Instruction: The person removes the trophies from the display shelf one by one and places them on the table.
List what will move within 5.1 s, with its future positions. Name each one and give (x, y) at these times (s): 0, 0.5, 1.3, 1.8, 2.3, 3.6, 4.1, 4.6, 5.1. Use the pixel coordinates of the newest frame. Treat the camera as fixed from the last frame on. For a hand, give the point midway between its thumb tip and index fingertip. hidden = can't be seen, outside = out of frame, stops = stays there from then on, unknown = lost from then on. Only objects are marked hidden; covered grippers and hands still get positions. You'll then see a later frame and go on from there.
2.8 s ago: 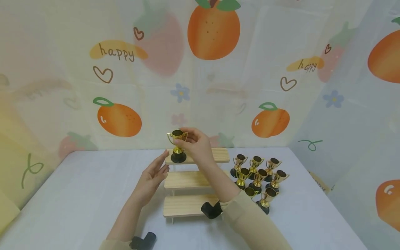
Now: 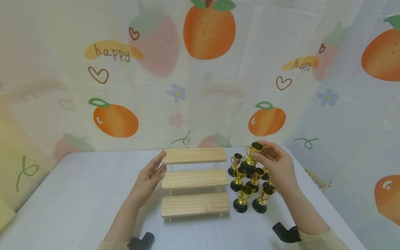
small gold trophy with black base: (252, 158) (274, 166) (291, 179) (289, 185) (285, 190) (282, 199) stops
right hand: (250, 147) (271, 156) (291, 170) (288, 176) (283, 180) (279, 190) (279, 191) (280, 189) (283, 183)

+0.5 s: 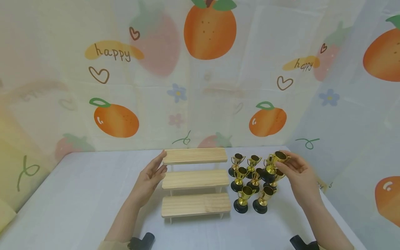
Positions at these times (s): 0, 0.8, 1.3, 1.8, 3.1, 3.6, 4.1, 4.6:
small gold trophy with black base: (274, 167) (292, 180) (290, 186) (286, 191) (282, 199) stops
right hand: (272, 157) (292, 170) (289, 177) (284, 181) (279, 191) (280, 192) (281, 190) (283, 184)

